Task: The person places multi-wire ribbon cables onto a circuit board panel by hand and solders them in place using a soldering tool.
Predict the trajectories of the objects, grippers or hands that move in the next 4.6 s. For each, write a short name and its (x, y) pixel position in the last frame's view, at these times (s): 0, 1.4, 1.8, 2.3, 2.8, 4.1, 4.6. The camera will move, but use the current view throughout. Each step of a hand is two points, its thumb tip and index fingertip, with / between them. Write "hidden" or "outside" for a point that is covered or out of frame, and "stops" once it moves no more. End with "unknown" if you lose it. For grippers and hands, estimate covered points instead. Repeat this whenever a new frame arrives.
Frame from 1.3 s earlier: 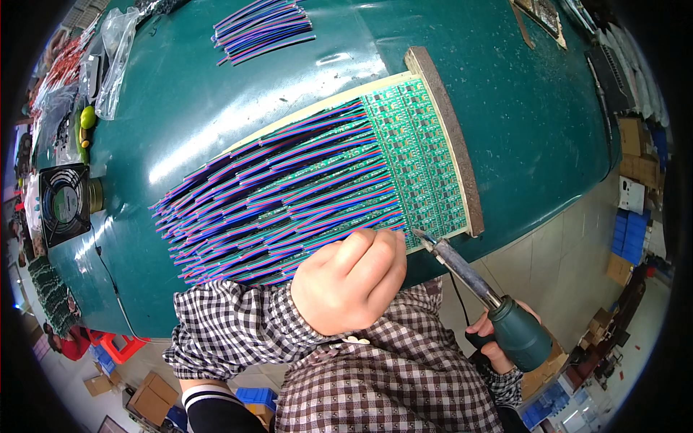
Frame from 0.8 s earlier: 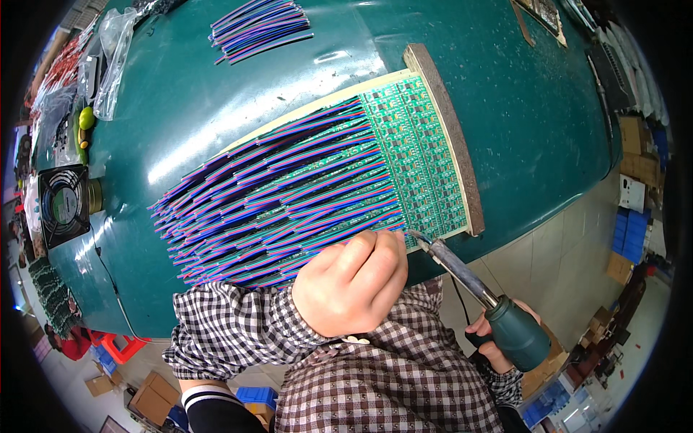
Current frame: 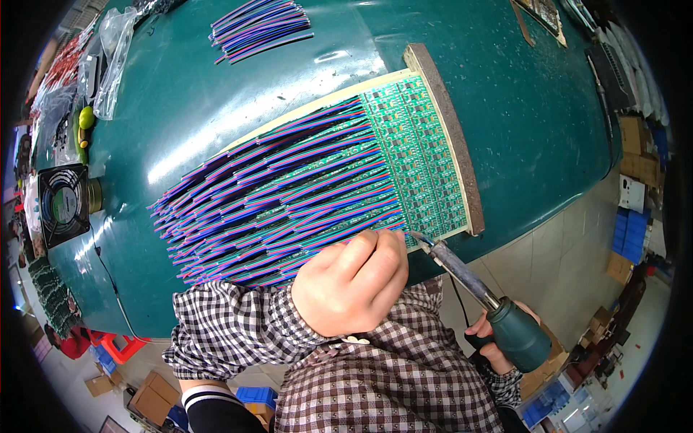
green soldering gun: (507, 319) (508, 319) (506, 319) (512, 319) (508, 320) (519, 317) (539, 293)
right hand: (474, 349)/(473, 325) (476, 351)/(472, 328) (474, 350)/(473, 328) (477, 351)/(473, 326) (476, 352)/(471, 326) (479, 350)/(488, 306) (519, 329)/(503, 282)

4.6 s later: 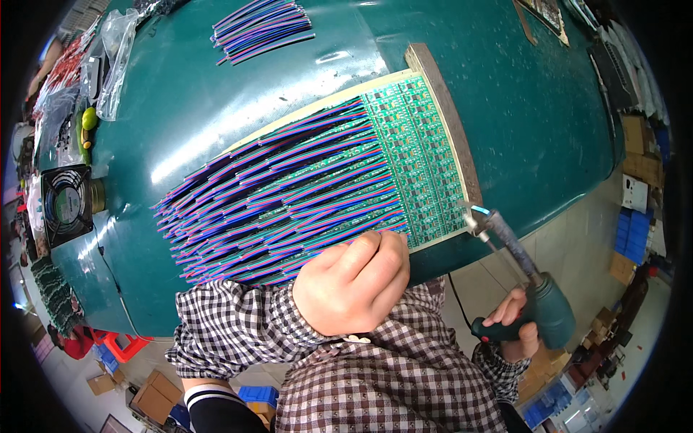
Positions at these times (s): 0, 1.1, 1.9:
green soldering gun: (541, 294) (563, 179) (576, 199)
multicolor ribbon cable: (381, 232) (350, 267) (350, 267)
multicolor ribbon cable: hidden (290, 45) (303, 107)
left hand: (380, 265)/(400, 242) (281, 62)/(288, 44) (273, 141)/(306, 105)
right hand: (520, 330)/(505, 283) (573, 191)/(542, 172) (584, 218)/(554, 192)

